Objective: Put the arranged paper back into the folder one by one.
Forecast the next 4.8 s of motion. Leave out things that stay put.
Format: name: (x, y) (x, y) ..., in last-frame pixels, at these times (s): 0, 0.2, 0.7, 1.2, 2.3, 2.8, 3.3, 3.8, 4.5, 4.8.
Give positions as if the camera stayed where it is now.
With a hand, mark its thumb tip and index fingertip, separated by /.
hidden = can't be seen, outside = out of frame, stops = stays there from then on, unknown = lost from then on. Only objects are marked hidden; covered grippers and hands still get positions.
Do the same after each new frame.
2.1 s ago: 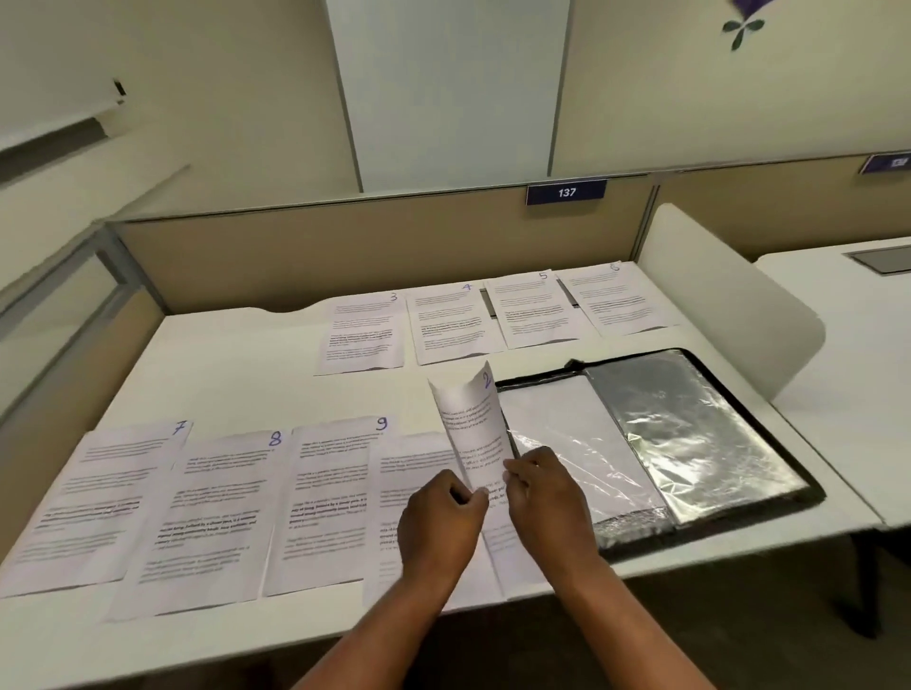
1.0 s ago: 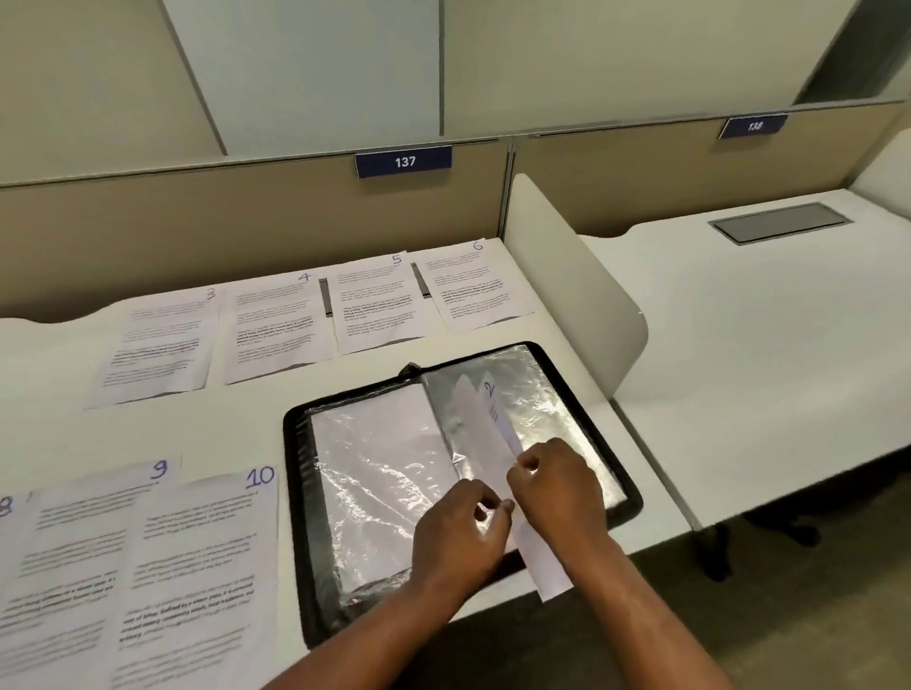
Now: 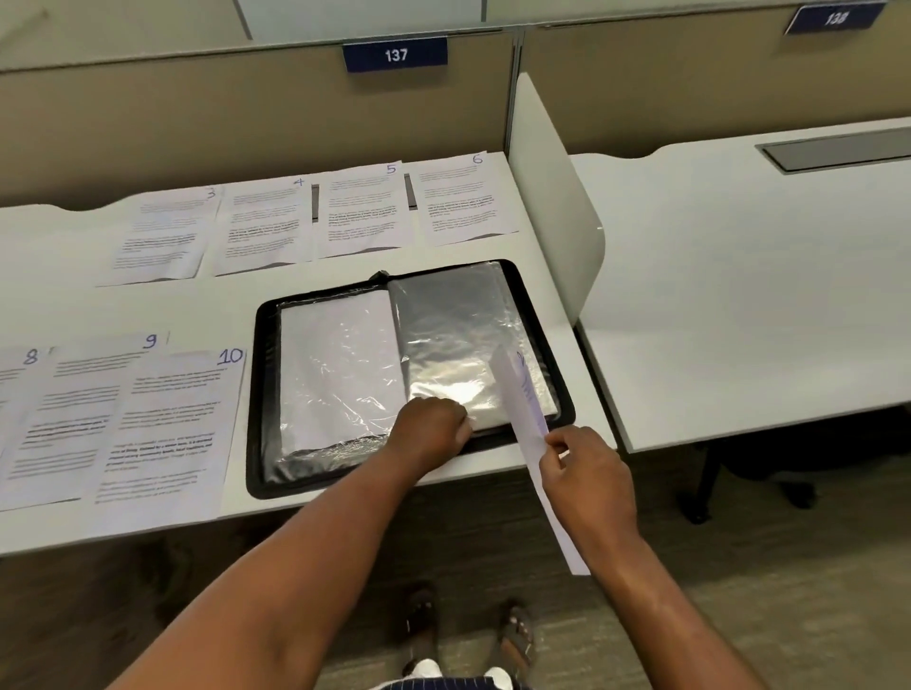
printed sheet numbered 2: (538, 455) (542, 459) (535, 469) (502, 466) (499, 453) (481, 459) (471, 430) (492, 438) (486, 451) (477, 447)
left hand: (468, 417)/(454, 427) (467, 417)/(459, 417) (458, 414)/(454, 413) (452, 408)/(448, 418) (436, 414)/(432, 418) (437, 413)/(434, 415) (443, 422)/(441, 418) (450, 417)/(445, 411) (443, 417)/(446, 397) (466, 433)/(456, 410)
right hand: (544, 450)/(547, 439) (548, 453)/(550, 444) (547, 467)/(549, 457) (510, 489)/(510, 471) (507, 479)/(508, 469) (481, 439)/(485, 424) (469, 422)/(479, 410) (525, 445)/(527, 449) (538, 439)/(539, 453) (519, 425)/(522, 443)

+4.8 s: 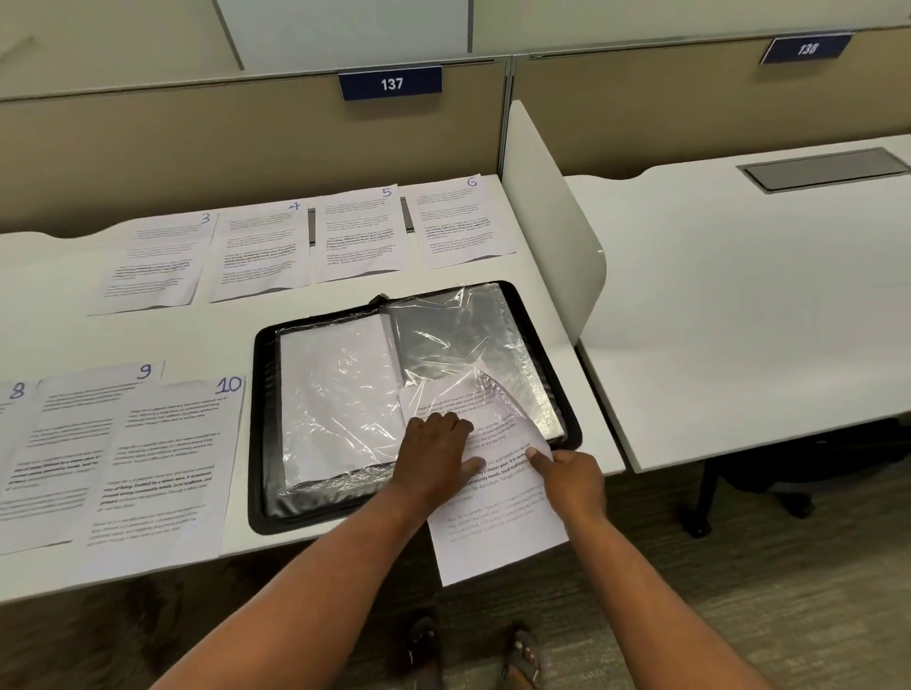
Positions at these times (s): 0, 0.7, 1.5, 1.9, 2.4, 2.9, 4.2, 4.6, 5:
printed sheet numbered 2: (487, 474) (495, 470) (502, 459) (490, 425) (464, 380) (457, 374) (351, 397) (369, 392) (369, 392)
black folder with clear plastic sleeves: (406, 398) (406, 398) (406, 398) (406, 398) (406, 398) (406, 395) (422, 392) (437, 393) (437, 393)
left hand: (474, 460)/(463, 436) (463, 442)/(465, 436) (485, 437)/(481, 439) (487, 437)/(485, 436) (489, 442)/(487, 442) (479, 436)/(478, 431) (271, 449)/(267, 462) (285, 493)/(287, 442) (284, 513)/(281, 471)
right hand: (528, 450)/(531, 468) (516, 560)/(518, 555) (509, 535)/(510, 532) (508, 506)/(514, 502) (497, 453)/(494, 449) (542, 433)/(534, 438) (323, 457)/(340, 410) (321, 467)/(333, 421) (323, 483)/(342, 437)

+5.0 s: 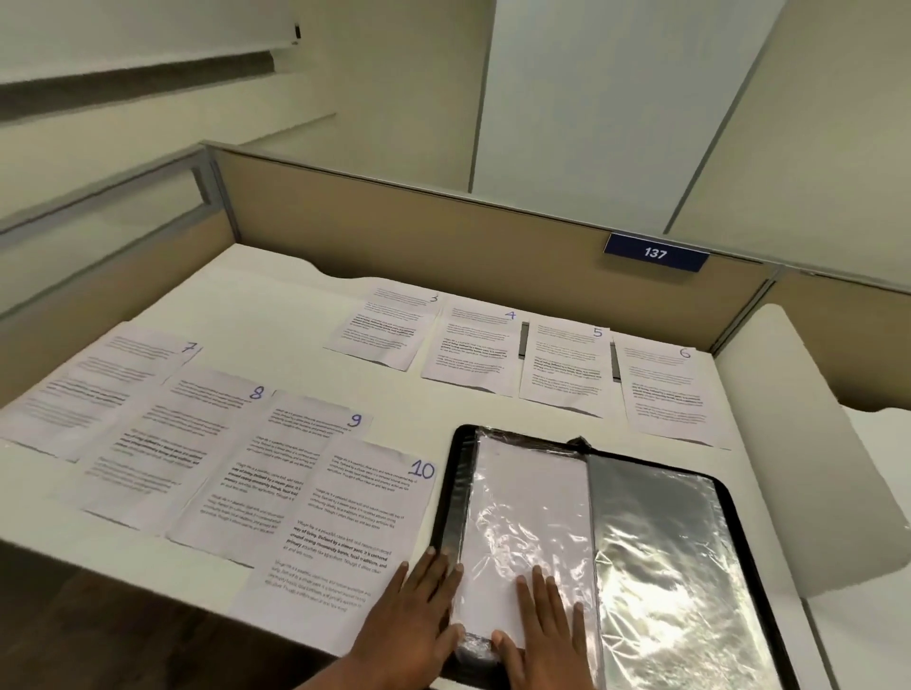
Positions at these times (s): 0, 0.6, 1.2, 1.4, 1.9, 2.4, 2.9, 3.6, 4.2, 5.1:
printed sheet numbered 3: (386, 323) (386, 323) (386, 323) (386, 323) (386, 323) (372, 319) (367, 327) (367, 335) (355, 339) (406, 456)
left hand: (457, 656)/(454, 594) (391, 558)/(375, 500) (319, 406)/(320, 368) (319, 375)/(316, 343) (332, 334)/(318, 321) (331, 330)/(323, 321) (343, 323)/(319, 305) (328, 323)/(320, 310) (298, 336)/(297, 328) (346, 445)/(339, 453)
right hand: (494, 633)/(516, 581) (426, 560)/(451, 509) (349, 402)/(380, 375) (350, 384)/(379, 362) (365, 365)/(385, 354) (366, 364)/(382, 354) (368, 362)/(377, 364) (364, 358)/(387, 347) (385, 357)/(395, 347) (465, 467)/(461, 445)

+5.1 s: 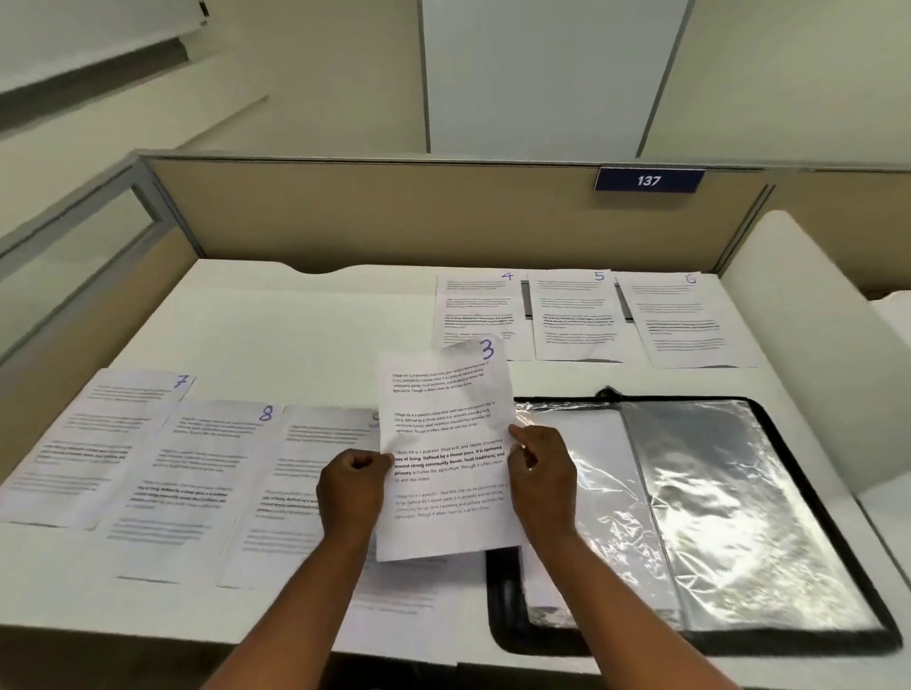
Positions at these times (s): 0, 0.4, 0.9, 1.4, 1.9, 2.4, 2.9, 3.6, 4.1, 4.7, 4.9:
printed sheet numbered 3: (450, 451) (508, 501) (551, 553) (644, 572) (788, 626) (873, 668) outside outside outside (813, 657) (788, 639)
left hand: (390, 455)/(385, 465) (457, 503)/(449, 509) (522, 550)/(514, 567) (670, 588)/(657, 606) (854, 632)/(857, 656) (803, 647)/(778, 606) (799, 621)/(774, 627) (778, 605)/(773, 610) (764, 586)/(768, 593) (777, 618)/(772, 614) (785, 628)/(777, 626)
right hand: (519, 452)/(511, 431) (584, 504)/(574, 487) (601, 566)/(595, 539) (686, 620)/(668, 588) (861, 660)/(853, 658) outside outside outside outside outside/(846, 672) (842, 669)/(824, 633)

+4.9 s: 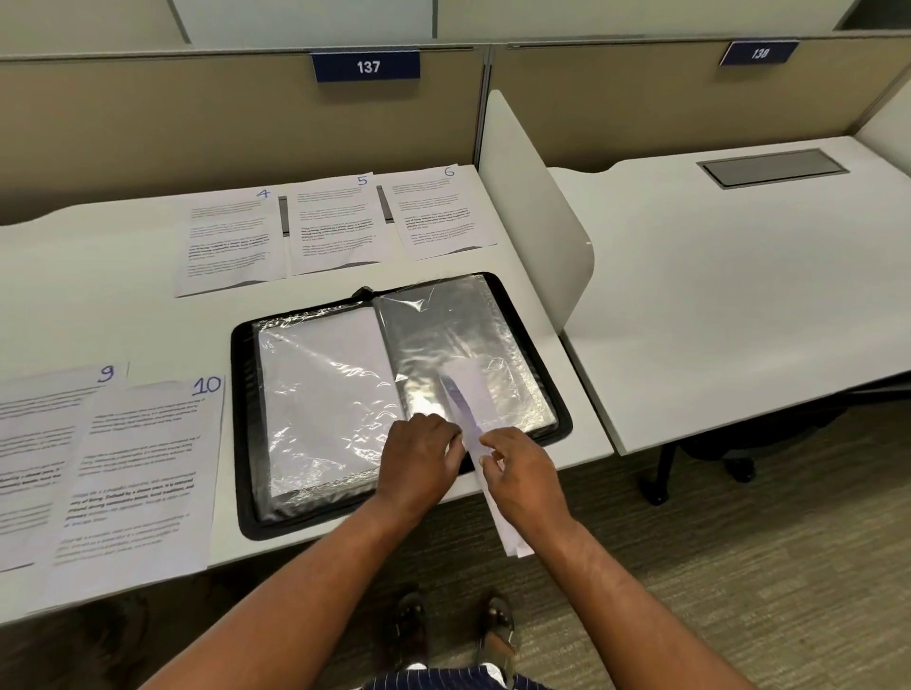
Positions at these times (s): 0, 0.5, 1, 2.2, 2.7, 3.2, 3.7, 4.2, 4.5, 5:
printed sheet numbered 3: (483, 448) (489, 437) (495, 439) (475, 427) (468, 425) (466, 413) (462, 406) (461, 396) (461, 397) (454, 368)
left hand: (455, 439)/(453, 440) (447, 430)/(444, 430) (453, 431)/(449, 431) (470, 428)/(467, 428) (464, 426)/(461, 425) (437, 456)/(434, 448) (431, 454)/(428, 454) (430, 456)/(426, 457) (435, 461)/(435, 458) (450, 437)/(445, 434)
right hand: (487, 453)/(480, 433) (526, 484)/(544, 454) (533, 514)/(533, 513) (446, 451)/(432, 405) (430, 445)/(443, 419) (425, 419)/(427, 382) (429, 404)/(426, 366) (441, 403)/(445, 371) (462, 448)/(467, 443) (502, 452)/(508, 441)

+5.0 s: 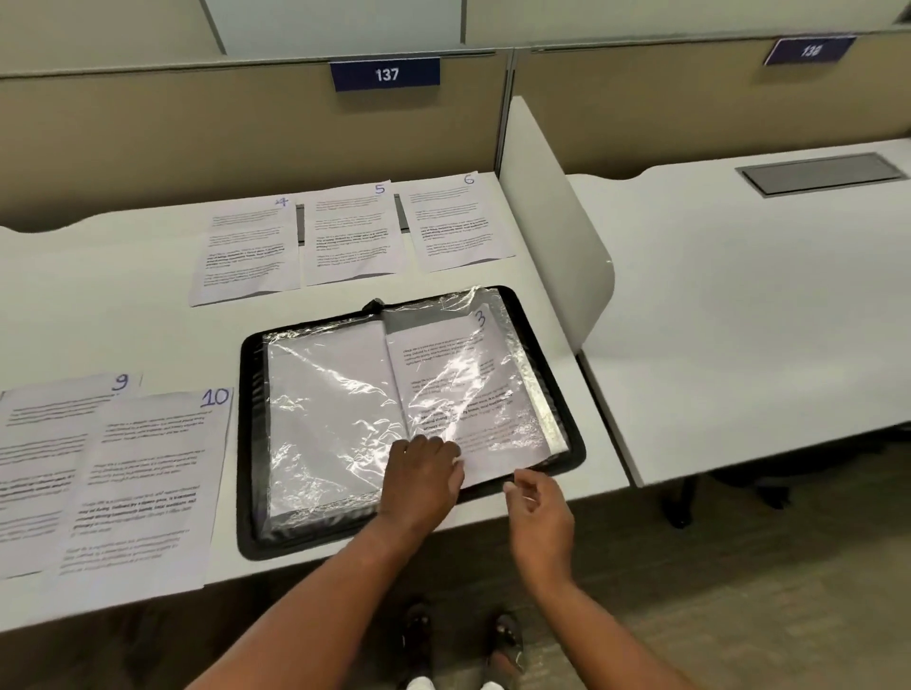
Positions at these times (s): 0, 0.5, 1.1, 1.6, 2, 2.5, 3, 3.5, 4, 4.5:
printed sheet numbered 3: (463, 396) (465, 399) (451, 379) (453, 385) (458, 387) (437, 387) (339, 398) (326, 416) stops
left hand: (456, 468)/(451, 464) (466, 472)/(461, 474) (457, 474)/(457, 477) (440, 484)/(439, 477) (434, 483)/(432, 473) (412, 449)/(405, 442) (311, 427)/(310, 446) (273, 447)/(254, 412) (286, 439)/(281, 397) (288, 440)/(281, 397)
right hand: (510, 488)/(517, 476) (490, 491)/(494, 482) (459, 472)/(452, 435) (521, 440)/(530, 445) (506, 430)/(516, 431) (472, 429)/(471, 435) (345, 446)/(340, 435) (299, 432)/(313, 387) (292, 449)/(306, 401) (296, 449)/(310, 401)

